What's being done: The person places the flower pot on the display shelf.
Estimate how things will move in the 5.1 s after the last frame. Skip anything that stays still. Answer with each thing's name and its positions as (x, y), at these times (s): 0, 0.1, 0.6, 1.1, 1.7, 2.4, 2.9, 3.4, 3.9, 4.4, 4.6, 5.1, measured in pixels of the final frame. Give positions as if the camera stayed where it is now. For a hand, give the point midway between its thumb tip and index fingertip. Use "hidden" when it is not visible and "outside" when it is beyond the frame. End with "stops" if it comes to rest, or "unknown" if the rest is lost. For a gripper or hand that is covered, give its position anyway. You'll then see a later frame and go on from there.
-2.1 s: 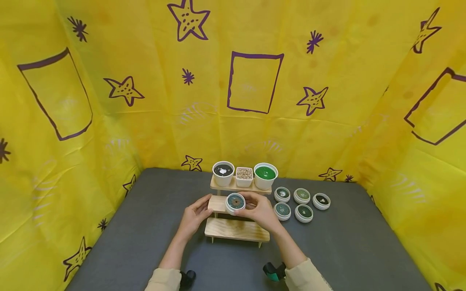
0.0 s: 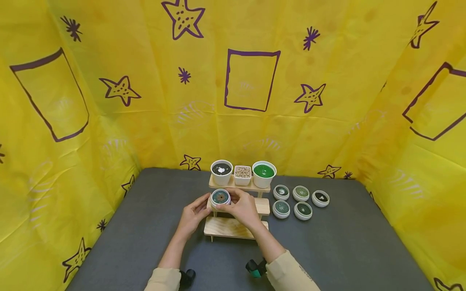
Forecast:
right hand: (216, 199) (216, 200) (220, 199) (237, 201) (256, 204) (279, 203) (299, 201) (306, 201) (305, 208) stops

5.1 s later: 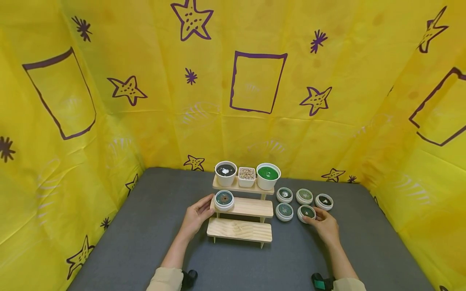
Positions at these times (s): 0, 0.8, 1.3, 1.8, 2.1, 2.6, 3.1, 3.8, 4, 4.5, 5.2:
small white pot with dark green top: (307, 213) (305, 207) (298, 201) (285, 201) (276, 203) (267, 204) (255, 204) (247, 203) stops
right hand: (307, 214) (306, 206) (298, 200) (284, 202) (276, 202) (265, 204) (252, 205) (244, 203) (244, 203) (243, 203) (250, 203)

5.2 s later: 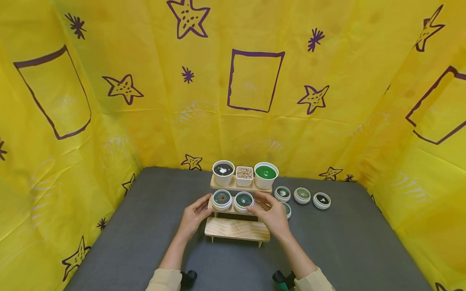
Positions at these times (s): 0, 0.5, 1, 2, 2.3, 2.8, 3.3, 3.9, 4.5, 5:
small white pot with pale blue-green top: (287, 210) (287, 210) (287, 210) (287, 210) (281, 211) (281, 211) (282, 211) (284, 209) (286, 204) (279, 204)
right hand: (248, 202) (260, 201) (277, 201) (284, 206) (283, 208) (282, 210) (282, 211) (284, 208) (286, 203) (279, 203)

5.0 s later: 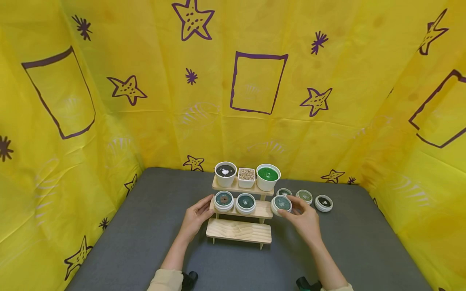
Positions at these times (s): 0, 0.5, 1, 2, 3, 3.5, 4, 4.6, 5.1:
small white pot with pale blue-green top: (281, 205) (272, 206) (267, 206) stops
right hand: (281, 205) (271, 206) (267, 206) (266, 206) (307, 198) (326, 201) (329, 202) stops

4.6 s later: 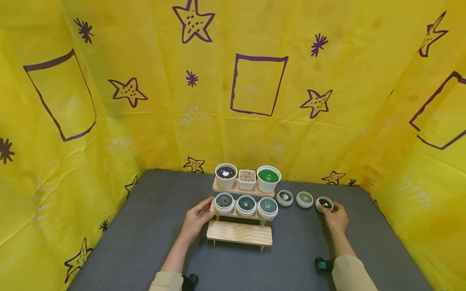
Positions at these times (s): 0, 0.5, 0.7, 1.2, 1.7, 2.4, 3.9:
small white pot with black top: (325, 205) (325, 205) (325, 205) (324, 206) (321, 200) (308, 193) (243, 214)
right hand: (328, 207) (328, 207) (328, 207) (327, 207) (323, 200) (310, 192) (242, 216)

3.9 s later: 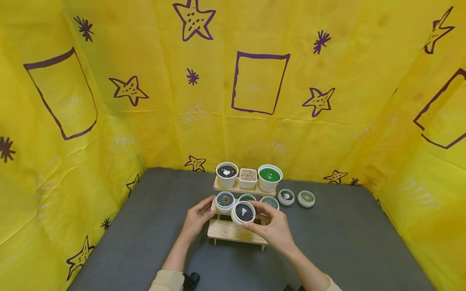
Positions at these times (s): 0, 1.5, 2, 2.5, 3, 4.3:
small white pot with black top: (243, 213) (224, 228) stops
right hand: (243, 216) (220, 230) (220, 228) (219, 228) (228, 227) (292, 190)

